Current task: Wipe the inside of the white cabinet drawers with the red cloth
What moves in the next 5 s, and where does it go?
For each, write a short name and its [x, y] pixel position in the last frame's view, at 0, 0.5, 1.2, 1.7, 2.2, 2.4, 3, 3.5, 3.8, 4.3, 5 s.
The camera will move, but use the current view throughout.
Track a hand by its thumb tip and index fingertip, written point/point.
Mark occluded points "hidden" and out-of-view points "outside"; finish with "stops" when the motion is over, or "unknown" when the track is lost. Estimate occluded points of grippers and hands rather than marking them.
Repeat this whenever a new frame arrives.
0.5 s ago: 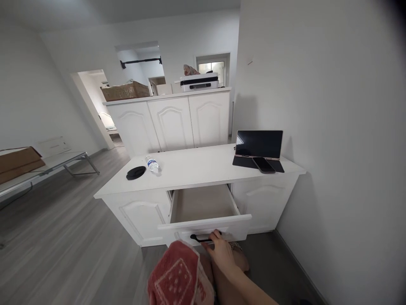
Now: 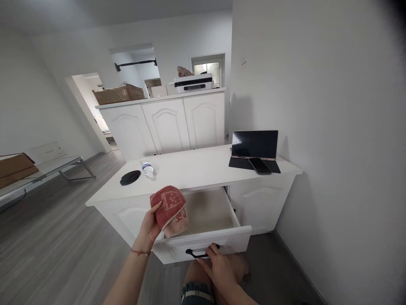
red patterned cloth: [170, 210] [205, 220] [215, 220] [214, 203] [201, 202] [189, 206] [189, 227] [211, 222] [219, 220] [216, 218] [171, 220]
left hand: [164, 202]/[167, 197] [212, 220]/[213, 223] [219, 239]/[225, 229] [221, 213]/[222, 201] [211, 211]/[210, 198] [196, 215]/[199, 202] [188, 238]/[194, 224] [214, 237]/[219, 224] [224, 235]/[229, 222] [223, 228]/[228, 225] [161, 228]/[162, 223]

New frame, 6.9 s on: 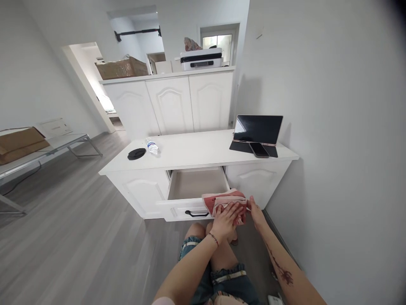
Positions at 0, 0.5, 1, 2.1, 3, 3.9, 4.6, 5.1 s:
red patterned cloth: [225, 205] [219, 219] [174, 220] [225, 206] [143, 239] [149, 248] [152, 265] [155, 281]
white drawer with black handle: hidden [198, 209] [200, 209] [198, 209] [201, 209] [198, 184] [197, 178] [198, 178]
left hand: [236, 221]/[241, 208] [216, 228]/[224, 218] [170, 218]/[175, 215] [224, 221]/[230, 207] [133, 235]/[140, 222] [135, 253]/[136, 244] unknown

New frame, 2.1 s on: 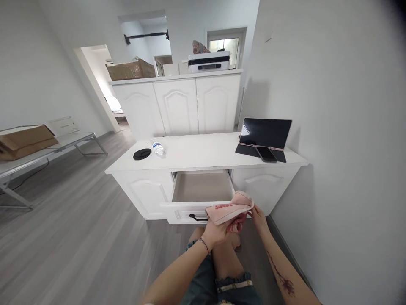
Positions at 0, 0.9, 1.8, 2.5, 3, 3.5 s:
red patterned cloth: [231, 211] [147, 241] [152, 250] [155, 269] [157, 285] [147, 272]
white drawer with black handle: [203, 213] [206, 213] [203, 186] [202, 180] stops
left hand: [230, 227]/[237, 212] [137, 235]/[144, 223] [138, 254]/[140, 245] unknown
right hand: [249, 203]/[244, 204] [218, 226]/[218, 228] [203, 188]/[205, 193] [204, 189]/[204, 195] [214, 220]/[213, 220] [210, 214]/[211, 215]

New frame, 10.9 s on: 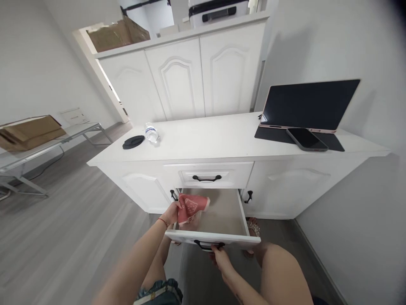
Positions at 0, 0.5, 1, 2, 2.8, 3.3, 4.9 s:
red patterned cloth: [192, 208] [156, 246] [171, 236] [233, 232] [178, 234] [191, 239] hidden
white drawer with black handle: [210, 242] [210, 244] [208, 245] [206, 231] stops
left hand: [185, 208]/[190, 207] [140, 246]/[147, 237] [186, 238]/[176, 226] [239, 255]/[248, 242] [184, 250]/[190, 232] [195, 236]/[194, 233] unknown
right hand: [209, 243]/[212, 248] [220, 249]/[222, 252] [252, 240]/[246, 234] [256, 215]/[252, 224] [254, 216]/[250, 224] [253, 217]/[249, 225] [245, 224]/[249, 223]

